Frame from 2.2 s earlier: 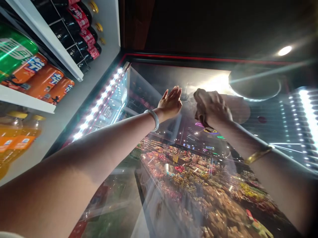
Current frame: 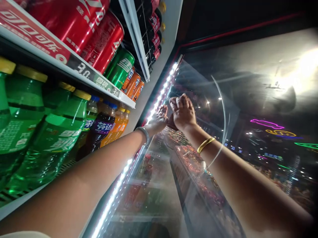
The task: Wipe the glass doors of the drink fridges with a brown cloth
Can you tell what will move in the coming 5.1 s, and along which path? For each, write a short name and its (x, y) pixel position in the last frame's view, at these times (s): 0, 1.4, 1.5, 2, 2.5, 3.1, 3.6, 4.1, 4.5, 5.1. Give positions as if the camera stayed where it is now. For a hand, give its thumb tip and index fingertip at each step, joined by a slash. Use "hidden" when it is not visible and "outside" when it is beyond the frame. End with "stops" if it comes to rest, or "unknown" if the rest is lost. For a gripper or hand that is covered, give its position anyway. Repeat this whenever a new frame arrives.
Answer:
brown cloth: (176, 114) (219, 140) (224, 159) (270, 184) outside outside outside hidden hidden outside
left hand: (165, 119)/(170, 110) (212, 136)/(214, 121) (211, 139)/(215, 121) (239, 161)/(245, 139) (273, 182)/(285, 154) outside outside unknown
right hand: (176, 111)/(171, 101) (217, 142)/(217, 125) (224, 157)/(219, 137) (268, 180)/(259, 156) (317, 216)/(305, 183) outside outside unknown

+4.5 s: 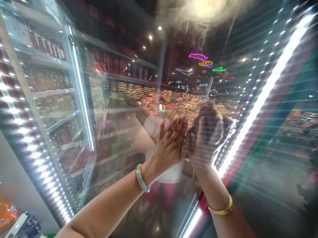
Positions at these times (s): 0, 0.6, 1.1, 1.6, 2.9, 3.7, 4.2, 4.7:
brown cloth: (206, 130) (179, 151) (169, 161) (152, 161) (150, 139) (143, 131) (128, 128) (120, 128)
left hand: (184, 142)/(187, 122) (165, 155)/(169, 136) (154, 157)/(157, 139) (137, 156)/(135, 140) (133, 148)/(132, 135) (124, 144)/(125, 131) (116, 143)/(114, 129) (99, 142)/(99, 127)
right hand: (192, 136)/(205, 122) (177, 154)/(171, 146) (166, 164)/(161, 160) (147, 165)/(143, 163) (145, 145)/(142, 142) (140, 135)/(138, 132) (123, 131)/(122, 127) (111, 136)/(114, 128)

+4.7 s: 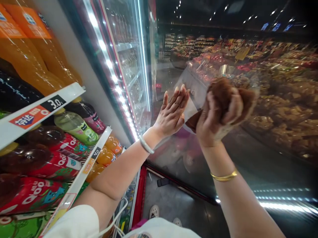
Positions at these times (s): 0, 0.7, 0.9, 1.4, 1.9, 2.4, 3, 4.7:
brown cloth: (225, 100) (180, 121) (186, 99) (154, 99) (175, 116) (198, 132) (217, 157) (315, 214)
left hand: (181, 114)/(188, 93) (160, 114)/(159, 96) (160, 114)/(159, 98) (140, 108)/(135, 92) (159, 124)/(156, 111) (181, 142)/(182, 128) (191, 152)/(192, 139) (266, 211)/(299, 206)
right hand: (203, 109)/(211, 98) (176, 122)/(167, 116) (177, 103)/(174, 92) (148, 108)/(140, 96) (171, 122)/(163, 115) (188, 136)/(182, 130) (215, 159)/(206, 153) (274, 203)/(292, 202)

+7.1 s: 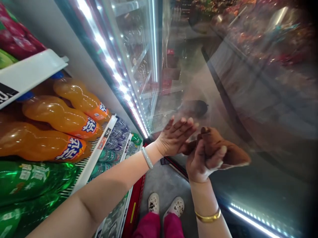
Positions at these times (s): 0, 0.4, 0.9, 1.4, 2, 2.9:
brown cloth: (219, 148) (190, 134) (163, 127) (198, 162) (268, 230) hidden
left hand: (186, 140)/(197, 126) (170, 133)/(173, 121) (159, 131)/(159, 118) (175, 149)/(178, 138) (212, 194)/(239, 190) unknown
right hand: (189, 148)/(194, 141) (169, 139)/(169, 130) (159, 138)/(153, 131) (195, 173)/(185, 164) outside/(244, 225) unknown

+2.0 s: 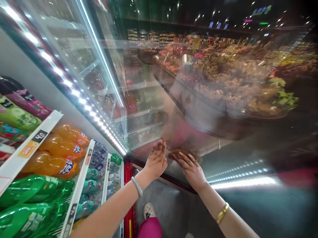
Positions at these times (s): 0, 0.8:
red-framed Coca-Cola fridge glass door: (181, 76) (199, 38)

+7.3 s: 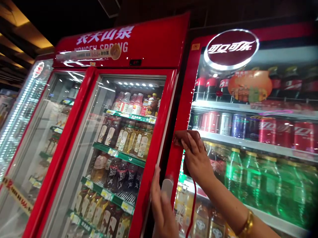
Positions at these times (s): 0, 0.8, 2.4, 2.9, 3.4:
brown cloth: (186, 138) (199, 110) (254, 126) (277, 141) (303, 159)
left hand: (157, 187)/(153, 171) (197, 111)/(191, 100) (259, 140)/(240, 122) unknown
right hand: (189, 154)/(183, 141) (190, 117)/(193, 100) (242, 139)/(242, 124) unknown

